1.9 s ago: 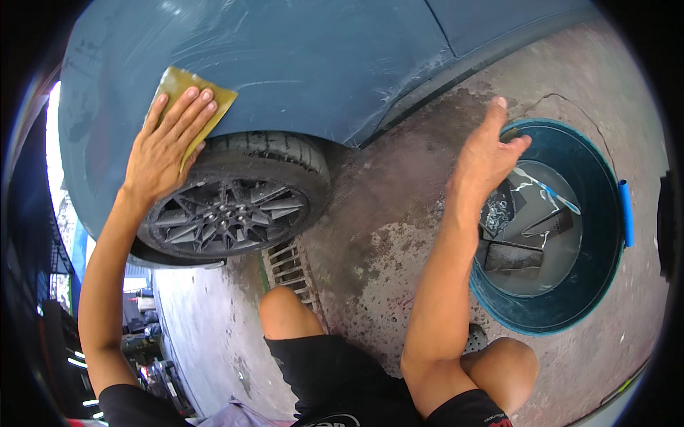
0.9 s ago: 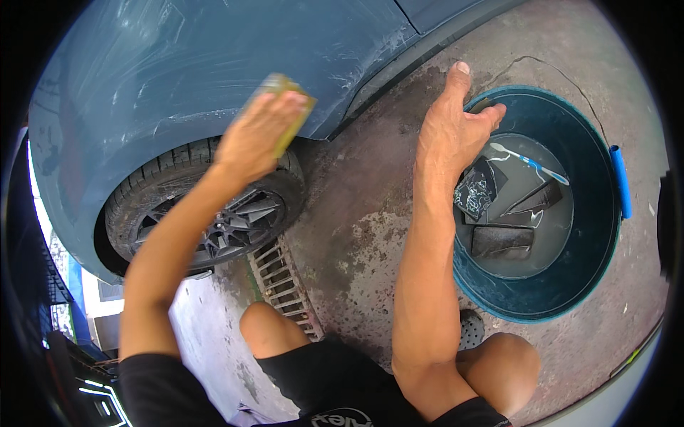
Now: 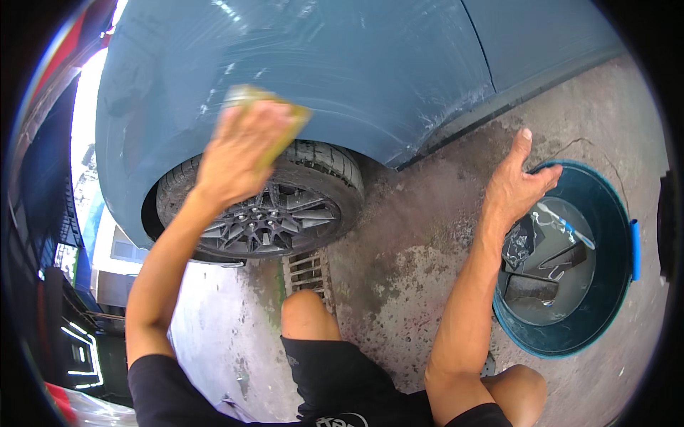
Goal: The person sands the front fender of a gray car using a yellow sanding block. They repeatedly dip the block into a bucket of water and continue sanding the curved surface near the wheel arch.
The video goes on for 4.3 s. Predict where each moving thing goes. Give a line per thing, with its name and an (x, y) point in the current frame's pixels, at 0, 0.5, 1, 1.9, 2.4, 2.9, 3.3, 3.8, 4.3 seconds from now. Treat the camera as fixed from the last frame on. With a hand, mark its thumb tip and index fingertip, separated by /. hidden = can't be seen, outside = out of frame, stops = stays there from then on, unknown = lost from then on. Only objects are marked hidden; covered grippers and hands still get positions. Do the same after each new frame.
yellow and black sandpaper sheet: (265, 125) (538, 192) (551, 218) (494, 84) (439, 59) (374, 85) (385, 91) (429, 73) (447, 61)
left hand: (260, 153)/(291, 114) (507, 175)/(534, 174) (536, 248)/(535, 239) (139, 29)/(132, 3) (147, 36)/(135, 7) (128, 47)/(123, 17) (132, 41)/(127, 12) (128, 44)/(124, 15) (125, 45)/(121, 15)
right hand: (522, 127)/(559, 170) (573, 136)/(543, 135) (548, 222)/(558, 226) (487, 53)/(483, 72) (422, 32)/(461, 56) (336, 67)/(389, 67) (339, 76)/(391, 74) (410, 49)/(448, 69) (431, 34)/(464, 50)

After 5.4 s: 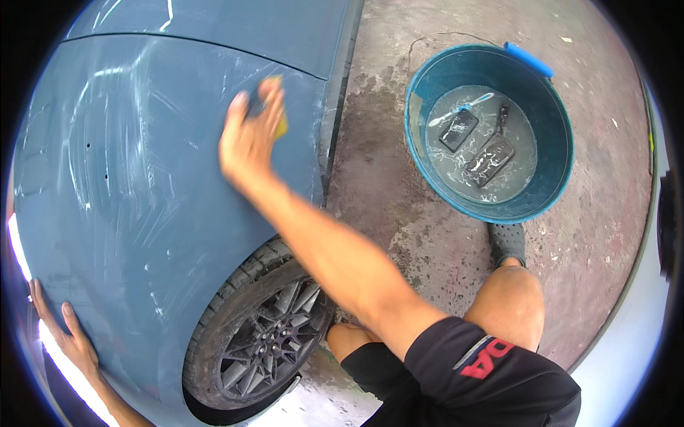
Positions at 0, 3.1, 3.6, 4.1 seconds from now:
yellow and black sandpaper sheet: (268, 109) (306, 124) (279, 153) (269, 152)
right hand: (234, 109)/(273, 95) (291, 104)/(315, 102) (255, 146)/(288, 129) (234, 159)/(274, 133)

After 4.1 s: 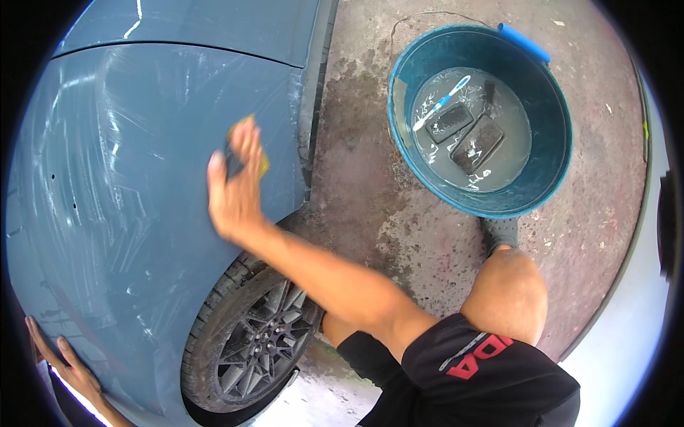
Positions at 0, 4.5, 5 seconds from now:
yellow and black sandpaper sheet: (247, 148) (240, 122) (198, 171)
right hand: (211, 160)/(252, 127) (209, 114)/(241, 101) (170, 182)/(206, 129)

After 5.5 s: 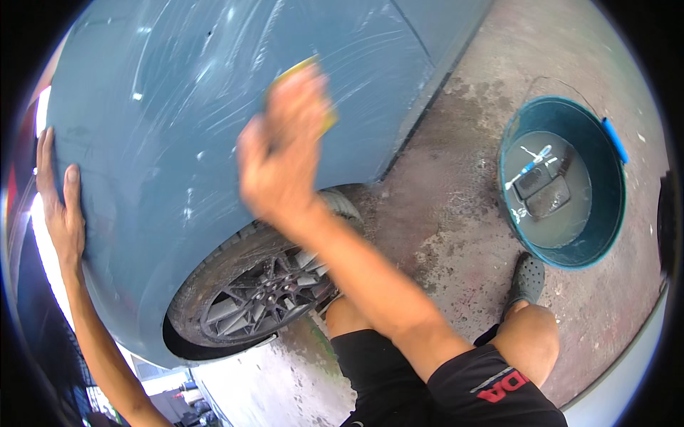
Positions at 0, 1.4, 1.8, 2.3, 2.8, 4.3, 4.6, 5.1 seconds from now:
yellow and black sandpaper sheet: (300, 101) (339, 42) (348, 21) (417, 53) (352, 14) (238, 128) (227, 106) (199, 129)
right hand: (269, 103)/(328, 68) (313, 30)/(364, 17) (333, 24)/(367, 11) (384, 43)/(403, 28) (342, 34)/(371, 3) (208, 142)/(242, 75) (192, 138)/(236, 71) (176, 150)/(193, 78)

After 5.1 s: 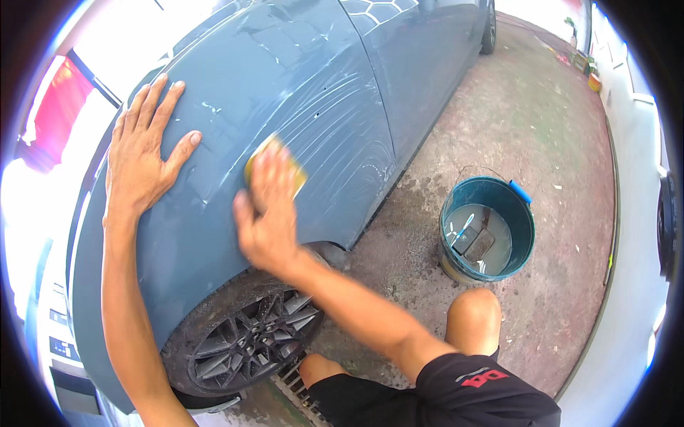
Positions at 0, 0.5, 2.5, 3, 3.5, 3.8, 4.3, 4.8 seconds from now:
yellow and black sandpaper sheet: (275, 171) (332, 86) (428, 169) (453, 251) (470, 170) (318, 80) (471, 181) (470, 245)
right hand: (248, 179)/(284, 136) (301, 86)/(338, 70) (428, 165)/(429, 178) (442, 249)/(446, 248) (464, 164)/(465, 168) (313, 75)/(317, 73) (476, 182)/(475, 181) (471, 240)/(471, 236)

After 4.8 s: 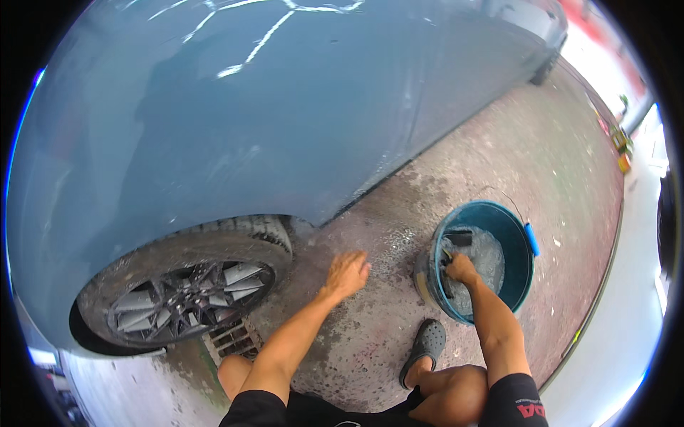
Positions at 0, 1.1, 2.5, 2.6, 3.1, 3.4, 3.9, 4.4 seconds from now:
yellow and black sandpaper sheet: (449, 267) (359, 231) (282, 165) (288, 163) (267, 151) (284, 109) (300, 72) (244, 111)
left hand: (368, 264)/(362, 249) (377, 239)/(374, 219) (276, 197)/(304, 167) (263, 195)/(295, 167) (246, 190)/(281, 149) (265, 161)/(295, 113) (284, 125)/(319, 79) (236, 160)/(263, 107)
right hand: (452, 262)/(453, 258) (498, 232)/(496, 227) (422, 198)/(446, 209) (426, 196)/(449, 207) (431, 195)/(451, 207) (427, 196)/(447, 207) (431, 198)/(447, 210) (435, 197)/(446, 210)

